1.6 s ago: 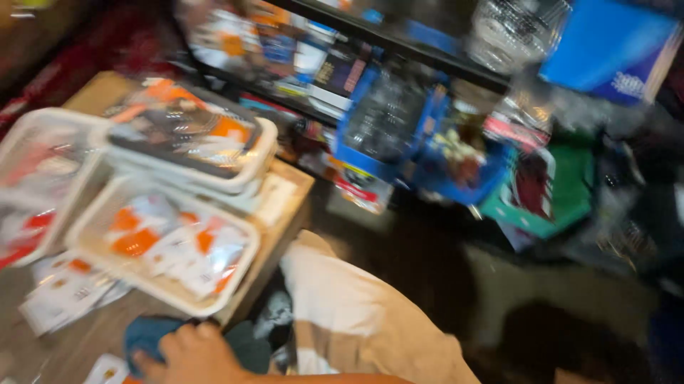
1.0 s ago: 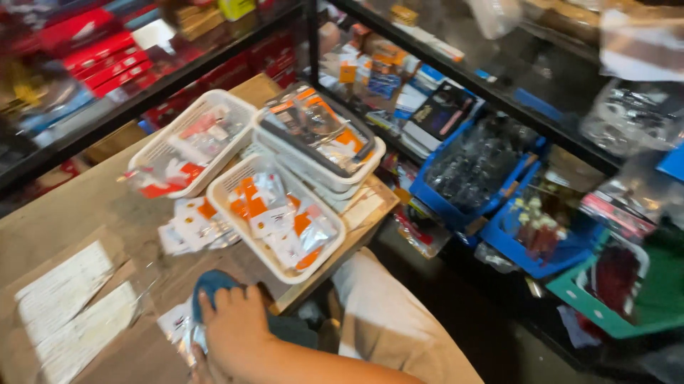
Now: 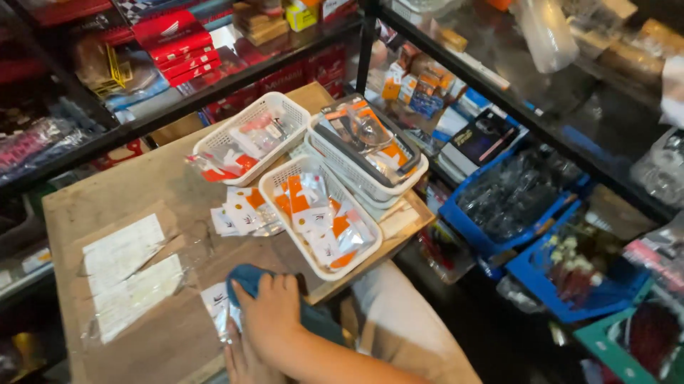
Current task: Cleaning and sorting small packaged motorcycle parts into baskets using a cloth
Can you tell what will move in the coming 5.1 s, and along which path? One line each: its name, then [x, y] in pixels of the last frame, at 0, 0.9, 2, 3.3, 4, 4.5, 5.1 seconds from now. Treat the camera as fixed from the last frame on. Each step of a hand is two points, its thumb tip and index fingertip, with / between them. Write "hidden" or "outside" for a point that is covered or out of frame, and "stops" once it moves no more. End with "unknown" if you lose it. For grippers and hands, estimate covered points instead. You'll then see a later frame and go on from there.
blue cloth: [254, 286] [274, 296] [244, 303] [251, 307] [249, 300] [247, 299] [254, 298]
orange and white parts packet: [221, 309] [213, 323] [204, 326] [188, 332] [190, 331] [191, 331] [195, 327]
left hand: [277, 343]/[258, 319] [256, 340]/[220, 323] [243, 346]/[224, 324] [245, 345]/[229, 325] [250, 342]/[222, 318] [231, 335]/[218, 317] [234, 331]/[220, 317]
right hand: [241, 310]/[236, 283] [276, 318]/[257, 296] [261, 312]/[233, 293] [248, 312]/[232, 296] [254, 312]/[229, 292] [255, 312]/[231, 293] [262, 315]/[240, 297]

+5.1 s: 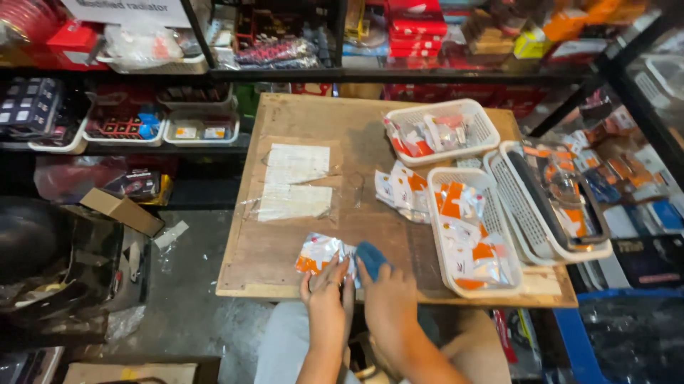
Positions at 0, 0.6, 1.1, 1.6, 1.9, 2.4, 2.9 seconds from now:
blue cloth: [372, 265] [367, 249] [370, 256] [393, 270] [399, 287] [453, 336] [449, 327]
orange and white parts packet: [326, 257] [324, 252] [326, 259] [330, 261] [337, 269] [355, 272] [375, 192]
left hand: [351, 281]/[348, 262] [348, 278]/[345, 256] [351, 279]/[347, 259] [357, 291]/[349, 257] [354, 304]/[355, 261] [353, 281]/[375, 254] [360, 194]/[348, 191]
right hand: [372, 283]/[361, 256] [368, 268]/[355, 242] [377, 276]/[358, 249] [390, 309]/[385, 266] [393, 311]/[391, 278] [456, 341]/[473, 323] [480, 315]/[465, 280]

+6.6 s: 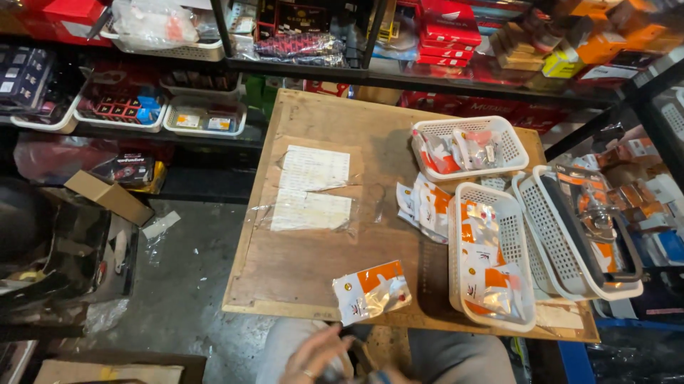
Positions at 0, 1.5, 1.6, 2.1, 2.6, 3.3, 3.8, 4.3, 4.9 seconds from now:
blue cloth: hidden [397, 289] [398, 288] [392, 308] [384, 317] [389, 325] [395, 331] [414, 318] [400, 343]
orange and white parts packet: [372, 292] [365, 284] [366, 278] [359, 289] [354, 291] [366, 293] [368, 293] [366, 287] [362, 292]
left hand: [343, 360]/[340, 343] [367, 323]/[372, 287] [366, 320]/[373, 285] [345, 324]/[371, 300] [355, 331]/[372, 300] [361, 332]/[373, 304] [361, 317]/[367, 294] [384, 355]/[390, 310] [372, 364]/[380, 332]
right hand: [395, 365]/[395, 359] [369, 326]/[389, 284] [367, 328]/[391, 284] [361, 314]/[394, 275] [363, 321]/[387, 276] [370, 344]/[391, 296] [397, 345]/[392, 315] [394, 346]/[397, 314] [421, 332]/[422, 310]

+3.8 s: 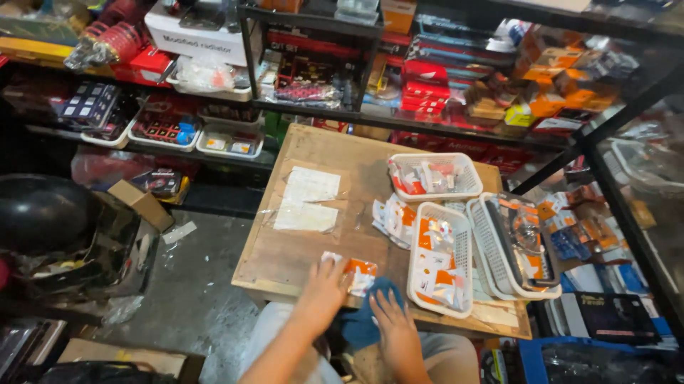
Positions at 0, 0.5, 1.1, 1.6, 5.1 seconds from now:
blue cloth: [372, 309] [386, 298] [371, 309] [375, 296] [382, 305]
left hand: [344, 291]/[350, 274] [360, 322]/[366, 286] [350, 328]/[357, 301] [349, 333]/[356, 312] unknown
right hand: [373, 321]/[370, 296] [370, 320]/[374, 294] [388, 303]/[389, 285] [346, 288]/[349, 268] [353, 286]/[363, 259]

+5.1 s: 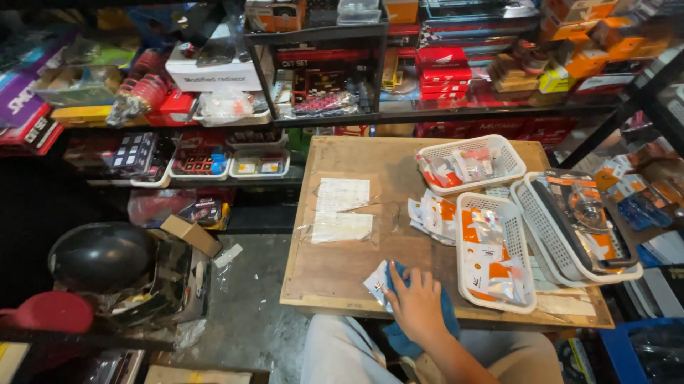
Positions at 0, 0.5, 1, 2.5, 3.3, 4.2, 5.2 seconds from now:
blue cloth: [419, 309] [412, 309] [411, 308] [415, 310] [418, 295] [420, 303] [430, 301]
right hand: [387, 293]/[392, 264] [382, 293]/[388, 265] [381, 293]/[384, 265] [389, 282]/[386, 257] [383, 282]/[388, 256] [385, 278]/[394, 252] [391, 309]/[401, 274]

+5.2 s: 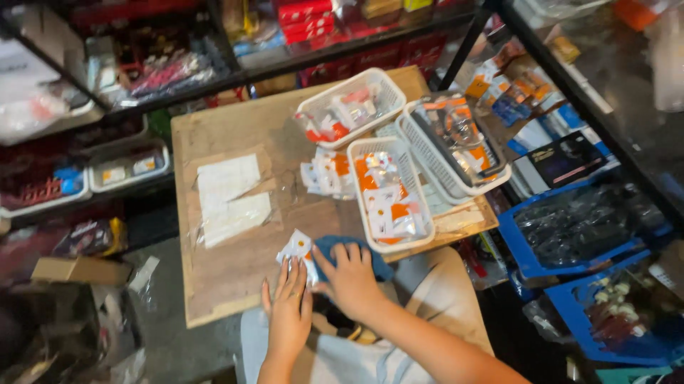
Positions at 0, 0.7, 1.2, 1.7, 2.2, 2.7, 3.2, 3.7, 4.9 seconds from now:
blue cloth: [348, 261] [336, 261] [341, 260] [344, 268] [341, 271] [338, 272] [331, 271] [335, 268] [386, 304]
left hand: [308, 294]/[306, 265] [307, 292]/[303, 269] [316, 300]/[302, 265] [313, 297]/[302, 263] [311, 292]/[304, 265] [313, 295]/[304, 266] [309, 294]/[305, 270] [307, 293]/[308, 271] [336, 287]/[314, 260]
right hand: [314, 283]/[314, 246] [297, 264]/[299, 227] [309, 278]/[306, 245] [313, 294]/[306, 257] [309, 283]/[305, 249] [305, 275]/[301, 243] [299, 259]/[297, 230] [305, 263]/[298, 238] [417, 308]/[414, 293]

